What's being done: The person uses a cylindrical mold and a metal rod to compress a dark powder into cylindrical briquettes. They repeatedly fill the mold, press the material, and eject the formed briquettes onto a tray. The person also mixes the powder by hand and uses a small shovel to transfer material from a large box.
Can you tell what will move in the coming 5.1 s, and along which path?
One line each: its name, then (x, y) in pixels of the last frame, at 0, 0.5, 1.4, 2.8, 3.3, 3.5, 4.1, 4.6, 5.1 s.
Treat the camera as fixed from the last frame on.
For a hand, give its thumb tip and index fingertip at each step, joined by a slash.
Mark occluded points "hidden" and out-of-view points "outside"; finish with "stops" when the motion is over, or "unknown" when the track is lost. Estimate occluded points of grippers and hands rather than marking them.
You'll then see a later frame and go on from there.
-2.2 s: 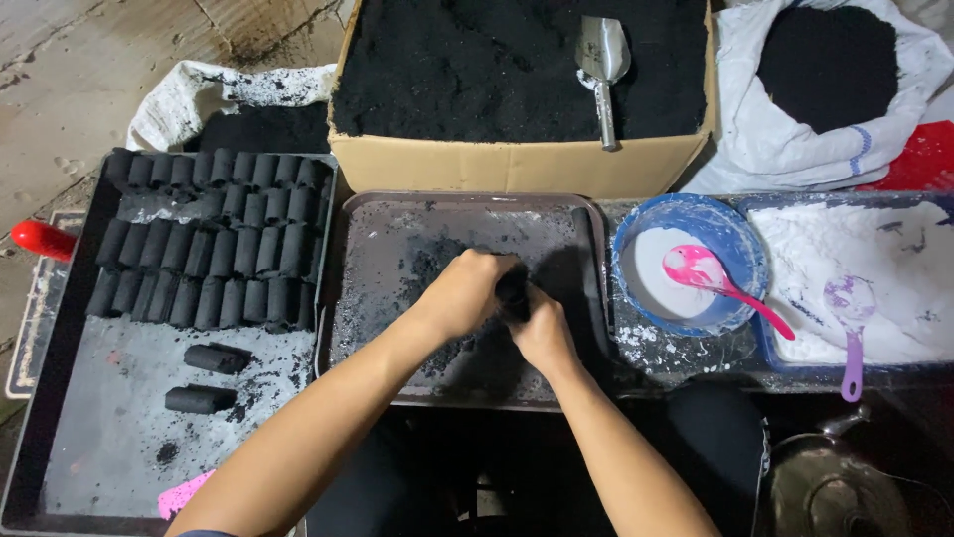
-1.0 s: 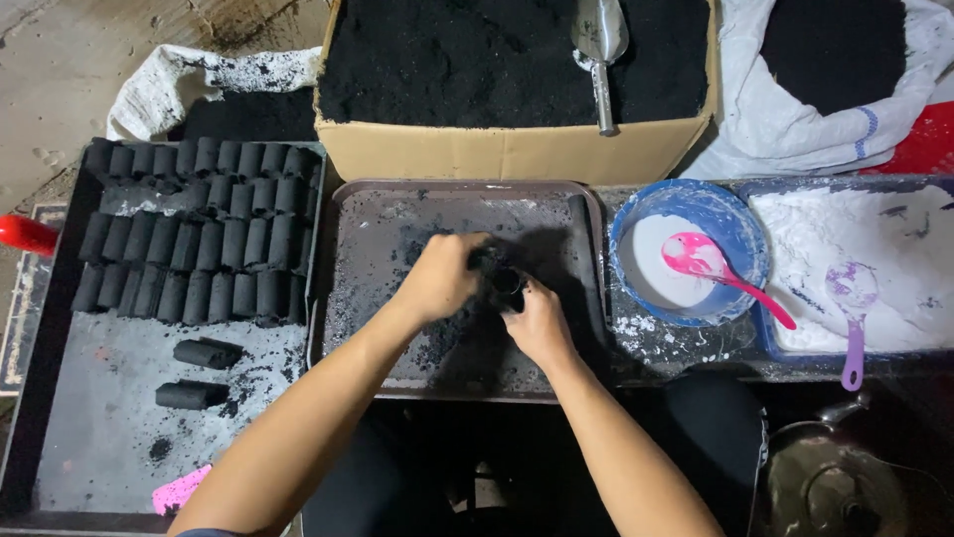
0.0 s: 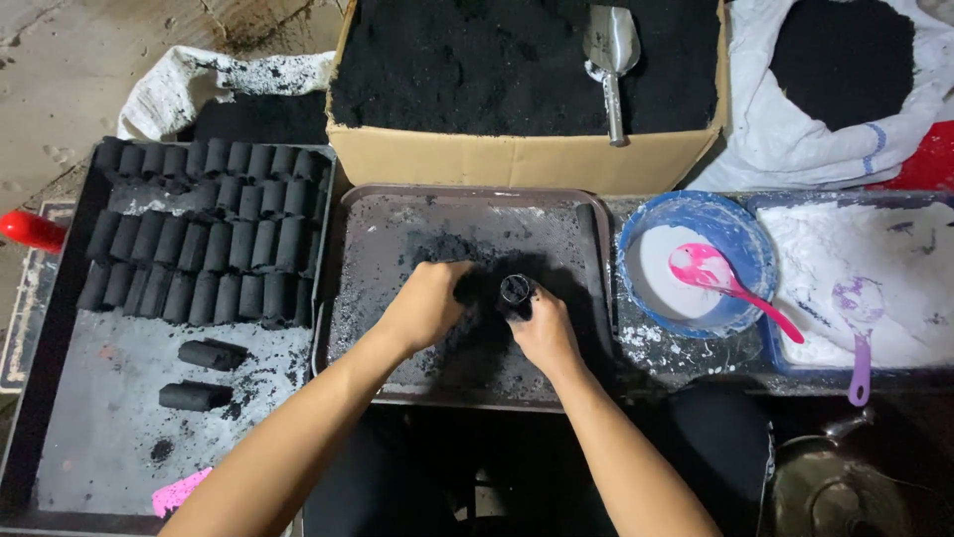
long metal rod: (595, 289) (595, 289) (595, 289) (595, 289) (595, 289) (595, 289) (591, 310) (596, 320) (581, 283)
left hand: (460, 304)/(481, 277) (489, 300)/(511, 267) (517, 316)/(522, 274) (500, 321)/(503, 281) (507, 311)/(509, 277) (508, 310)/(508, 278) (521, 309)/(506, 269) (542, 296)/(529, 294) (539, 293)/(528, 296)
right hand: (511, 309)/(513, 291) (514, 309)/(515, 291) (526, 313)/(516, 293) (510, 293)/(511, 258) (515, 286)/(519, 275) (513, 286)/(518, 277) (589, 346)/(583, 344) (600, 371)/(595, 373) (586, 295)/(559, 275)

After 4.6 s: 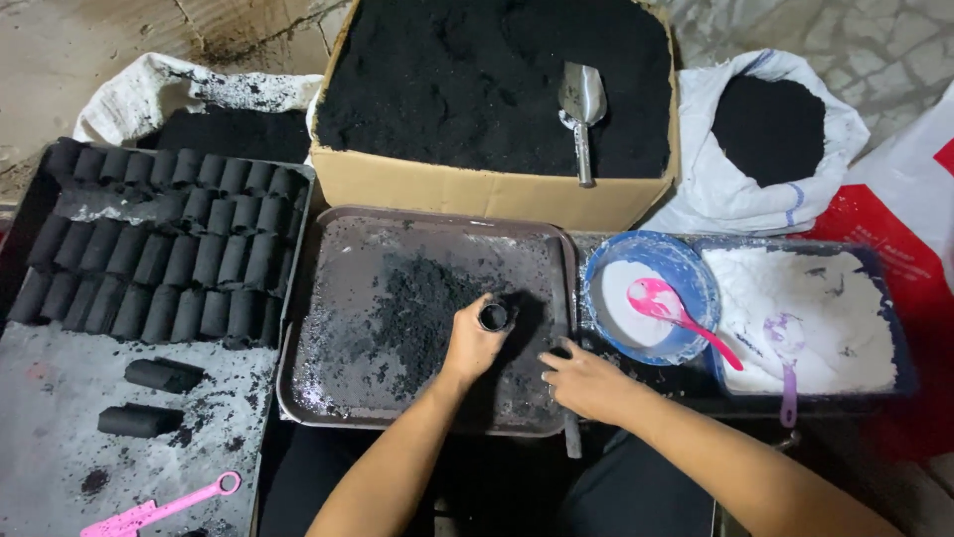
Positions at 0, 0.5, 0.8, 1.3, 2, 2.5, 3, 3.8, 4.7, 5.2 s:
long metal rod: (565, 346) (557, 310) (562, 258) (597, 233) (584, 264) (555, 255) (555, 221) (546, 233) (556, 272) (553, 236)
right hand: (567, 395)/(562, 397) (562, 321)/(539, 302) (547, 254)/(558, 259) (610, 161)/(599, 228) (567, 196)/(579, 279) (556, 181)/(553, 251) (551, 159)/(556, 214) (552, 185)/(543, 218) (518, 256)/(527, 255) (525, 227)/(516, 217)

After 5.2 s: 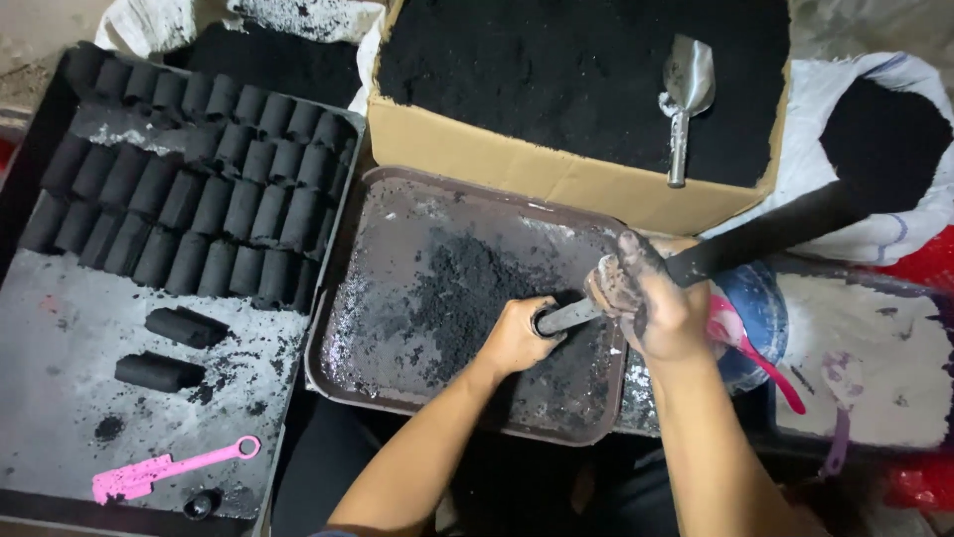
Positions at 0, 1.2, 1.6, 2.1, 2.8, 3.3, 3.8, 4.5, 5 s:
long metal rod: (678, 268) (706, 344) (727, 367) (683, 378) (680, 288) (657, 304) (635, 341) (727, 400) (684, 373)
left hand: (562, 332)/(553, 326) (562, 324)/(556, 317) (551, 328)/(553, 318) (556, 311)/(553, 318) (559, 312)/(554, 312) (561, 311)/(555, 312) (575, 355)/(569, 316) (565, 320)/(549, 299) (556, 309)/(551, 314)
right hand: (640, 248)/(630, 233) (689, 297)/(681, 350) (738, 318)/(737, 337) (663, 319)/(673, 318) (643, 258)/(654, 252) (611, 279)/(623, 270) (558, 312)/(573, 318) (792, 394)/(751, 392) (671, 346)/(664, 345)

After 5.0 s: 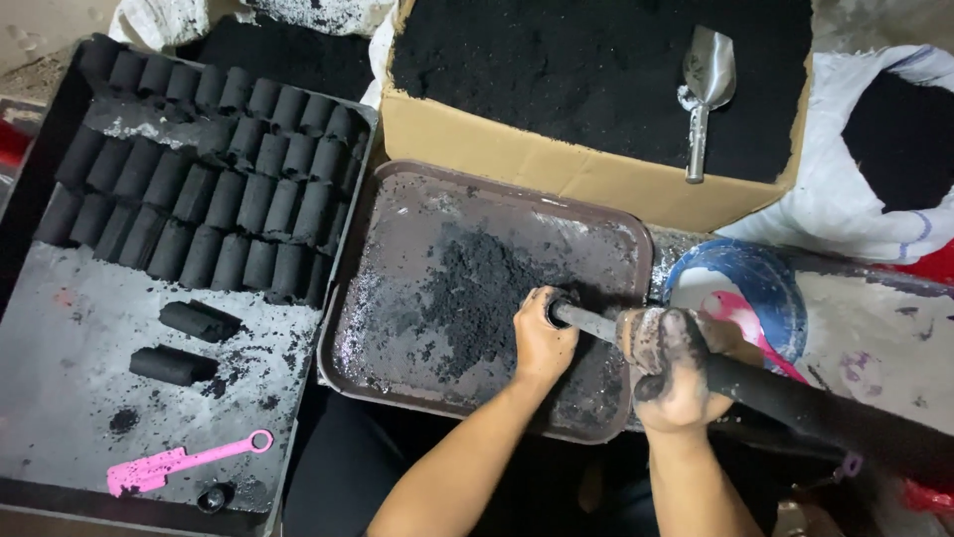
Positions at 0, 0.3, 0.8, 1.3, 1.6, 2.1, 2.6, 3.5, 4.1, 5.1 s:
long metal rod: (708, 370) (692, 358) (690, 273) (681, 275) (657, 307) (742, 286) (766, 322) (672, 246) (680, 300) (756, 368)
left hand: (570, 305)/(566, 309) (572, 303)/(569, 307) (579, 303)/(569, 306) (577, 305)/(567, 306) (582, 306)/(567, 309) (583, 317)/(571, 313) (581, 336)/(576, 316) (578, 339)/(571, 328) (575, 339)/(576, 323) (568, 322)/(561, 312)
right hand: (694, 342)/(687, 341) (656, 318)/(648, 312) (641, 260)/(637, 250) (620, 252)/(619, 253) (585, 259)/(598, 268) (728, 231)/(725, 287) (782, 354)/(804, 327) (629, 263)/(643, 291) (664, 288)/(662, 316) (791, 387)/(812, 416)

